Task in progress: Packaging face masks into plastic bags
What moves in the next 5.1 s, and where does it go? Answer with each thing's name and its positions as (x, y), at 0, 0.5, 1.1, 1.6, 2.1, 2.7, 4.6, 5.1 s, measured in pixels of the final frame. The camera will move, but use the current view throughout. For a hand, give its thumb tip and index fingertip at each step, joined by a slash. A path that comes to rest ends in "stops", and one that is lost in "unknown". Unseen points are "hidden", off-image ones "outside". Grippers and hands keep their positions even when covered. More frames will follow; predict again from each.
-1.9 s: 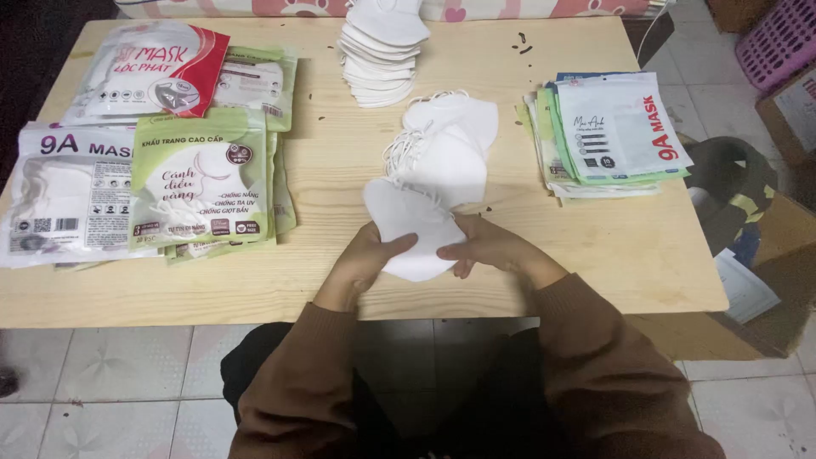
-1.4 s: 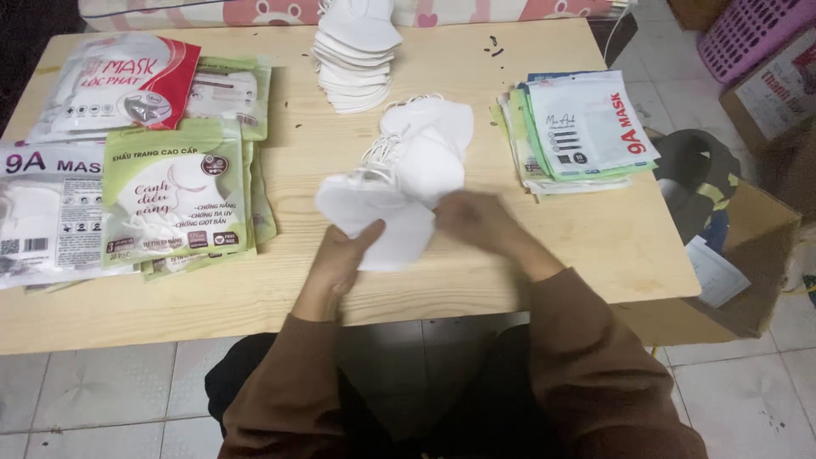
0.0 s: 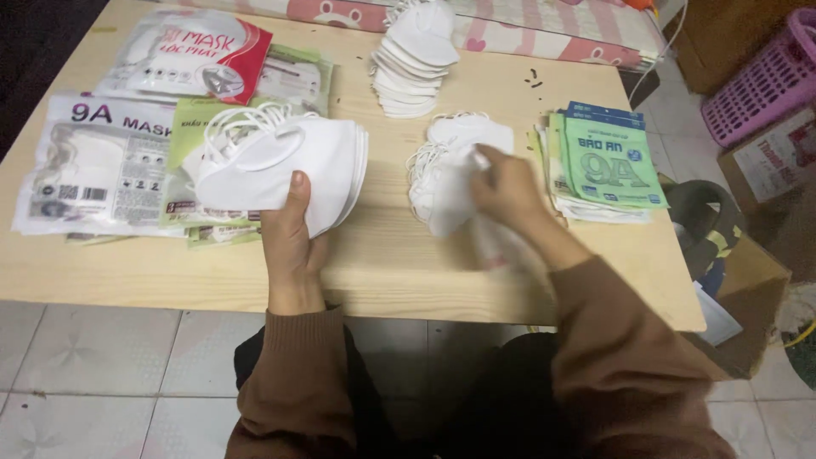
stack of white face masks: (283, 166) (373, 187) (500, 218) (534, 190) (527, 197) (512, 210) (441, 236) hidden
white 9A MASK plastic bag: (478, 217) (417, 250) (412, 223) (402, 222) (396, 227) (380, 228) (447, 239) (465, 257)
left hand: (296, 170)/(277, 144) (390, 184)/(365, 179) (433, 228)/(424, 199) (482, 253)/(462, 229) (445, 248)/(454, 208) (419, 228)/(412, 218) (484, 279)/(484, 252) unknown
right hand: (477, 181)/(475, 150) (426, 234)/(410, 210) (524, 225)/(525, 210) (554, 207)/(561, 190) (549, 211)/(555, 194) (533, 221)/(535, 205) (455, 260)/(447, 248) (457, 248)/(449, 233)

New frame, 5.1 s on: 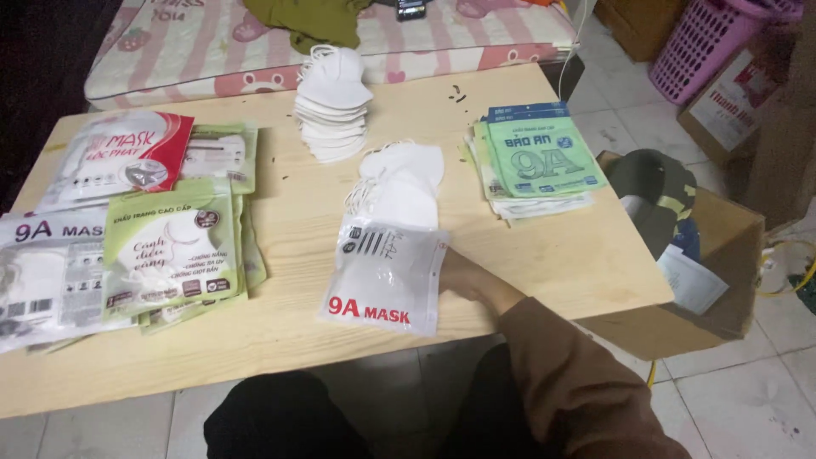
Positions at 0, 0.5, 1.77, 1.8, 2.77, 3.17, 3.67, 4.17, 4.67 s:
white 9A MASK plastic bag: (386, 274) (387, 275) (377, 290) (377, 288) (93, 274) (66, 253) stops
right hand: (390, 266)/(385, 253) (387, 277)/(379, 262) (405, 250)/(403, 241) (408, 247)/(405, 239) (72, 279)/(94, 259) (57, 244)/(91, 208) (336, 187)/(331, 167) (413, 207)/(422, 175) (414, 201)/(420, 179)

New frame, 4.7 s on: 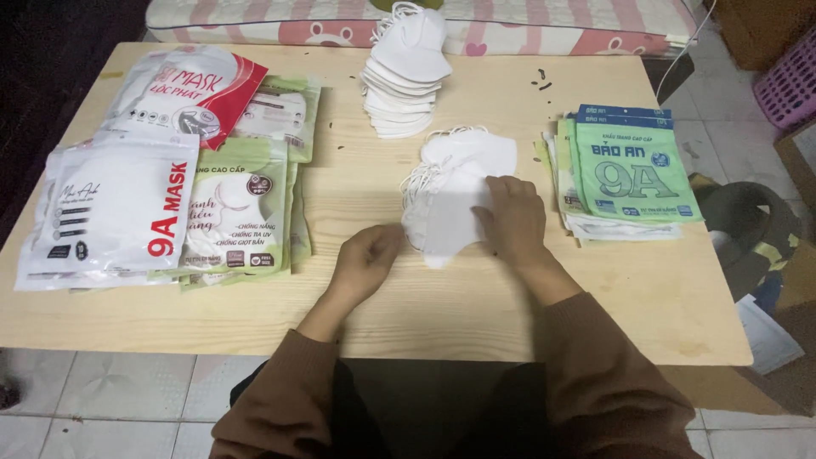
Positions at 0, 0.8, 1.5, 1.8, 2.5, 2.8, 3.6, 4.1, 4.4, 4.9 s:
bunch of white face masks: (451, 217) (433, 256) (422, 293) (421, 289) (415, 292) (413, 292) (418, 289) (417, 286) (414, 276) (419, 283)
left hand: (400, 240)/(401, 229) (404, 245)/(409, 225) (410, 248)/(416, 234) (410, 249)/(418, 239) (408, 246)/(419, 246) (407, 241)/(420, 245) (403, 251)/(417, 242) (400, 252)/(413, 243) (385, 246)/(398, 232) (399, 247)/(411, 239)
right hand: (481, 209)/(490, 184) (443, 246)/(442, 234) (438, 266)/(430, 240) (434, 258)/(423, 240) (433, 254)/(430, 251) (434, 252)/(431, 247) (436, 254)/(433, 247) (516, 321)/(493, 322) (503, 307)/(487, 302) (467, 207)/(476, 175)

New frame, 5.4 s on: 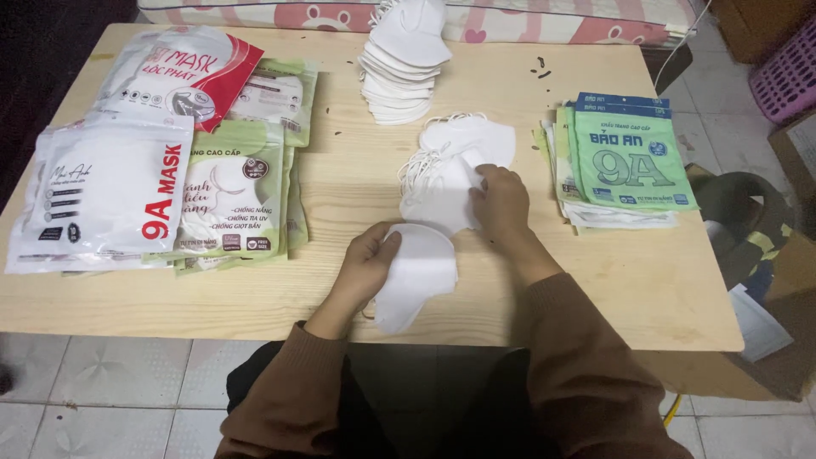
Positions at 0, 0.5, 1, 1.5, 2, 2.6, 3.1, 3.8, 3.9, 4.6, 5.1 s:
bunch of white face masks: (416, 270) (406, 259) (406, 267) (412, 265) (412, 265) (395, 258) (401, 265) (392, 273) (396, 271) (404, 259) (407, 260)
white face mask: (451, 191) (469, 246) (420, 269) hidden hidden hidden hidden hidden hidden hidden hidden
white face mask: hidden hidden (454, 185) (454, 185) (451, 187) (454, 236) (417, 265) (424, 260) (422, 270) hidden hidden
left hand: (394, 232)/(406, 223) (379, 225)/(393, 219) (385, 223)/(402, 222) (390, 228)/(402, 221) (390, 228)/(402, 221) (373, 220)/(385, 214) (377, 222)/(394, 221) (379, 221)/(393, 220) (380, 221)/(395, 220) (386, 226)/(394, 217) (388, 227)/(399, 218)
right hand: (477, 189)/(481, 169) (466, 195)/(471, 189) (415, 223)/(417, 226) (481, 193)/(496, 171) (482, 185)/(483, 180) (478, 189)/(480, 169) (431, 227)/(428, 213) (443, 211)/(443, 202) (436, 216)/(436, 207) (473, 193)/(478, 177) (482, 184)/(486, 171)

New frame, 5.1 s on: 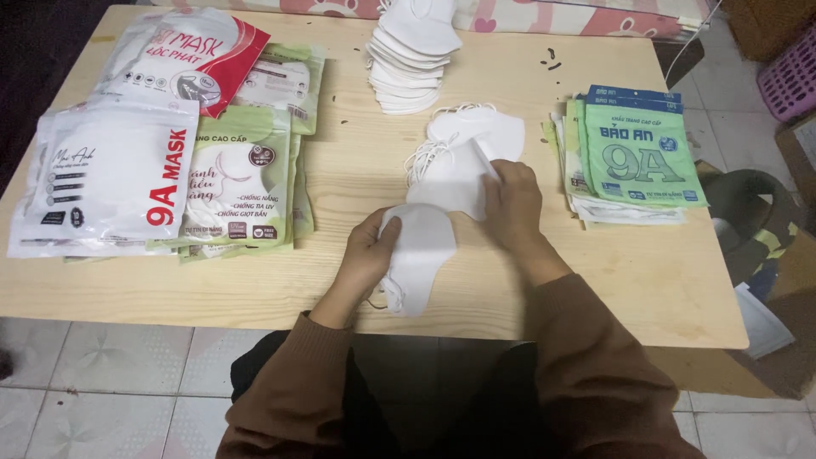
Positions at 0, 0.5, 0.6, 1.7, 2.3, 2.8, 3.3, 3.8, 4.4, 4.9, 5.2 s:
white face mask: (454, 177) (451, 239) (435, 252) hidden hidden hidden hidden hidden hidden hidden hidden
white face mask: hidden hidden (465, 172) (465, 172) (460, 182) (467, 197) (431, 258) hidden hidden hidden hidden
white face mask: hidden hidden hidden hidden hidden hidden (465, 173) (465, 173) (460, 175) (477, 160) (474, 237)
right hand: (492, 177)/(495, 163) (468, 196)/(466, 189) (447, 211)/(446, 202) (492, 191)/(506, 169) (488, 187)/(496, 173) (491, 180)/(488, 178) (436, 222)/(432, 218) (492, 186)/(504, 171) (495, 188)/(501, 175) (519, 155)/(529, 143) (503, 182)/(512, 162)

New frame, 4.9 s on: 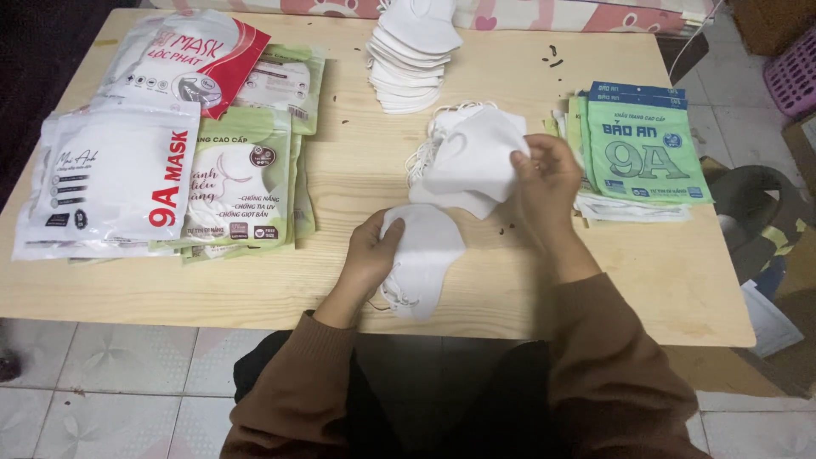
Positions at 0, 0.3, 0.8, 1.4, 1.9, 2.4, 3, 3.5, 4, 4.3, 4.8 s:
bunch of white face masks: (421, 255) (409, 260) (413, 259) (409, 263) (424, 261) (428, 255) (426, 260) (405, 261) (411, 260) (413, 273) (415, 276)
white face mask: (474, 157) (471, 233) (433, 255) (438, 237) (434, 260) hidden hidden hidden hidden hidden hidden
white face mask: hidden hidden hidden hidden (467, 170) (467, 170) (479, 161) (431, 245) (416, 257) hidden hidden
left hand: (398, 220)/(406, 212) (398, 219)/(407, 212) (390, 214)/(404, 215) (388, 209)/(405, 215) (402, 211)/(413, 211) (408, 226)/(409, 203) (408, 239)/(419, 225) (388, 202)/(402, 206) (394, 211)/(405, 217) (399, 228)/(407, 227) (407, 233)/(416, 230)
right hand: (517, 152)/(527, 139) (501, 178)/(510, 159) (449, 219)/(444, 210) (460, 201)/(458, 193) (441, 215)/(438, 209) (489, 188)/(506, 161) (512, 159)/(513, 154) (449, 207)/(445, 185) (430, 221)/(431, 203) (419, 233)/(418, 217) (428, 242)/(429, 227)

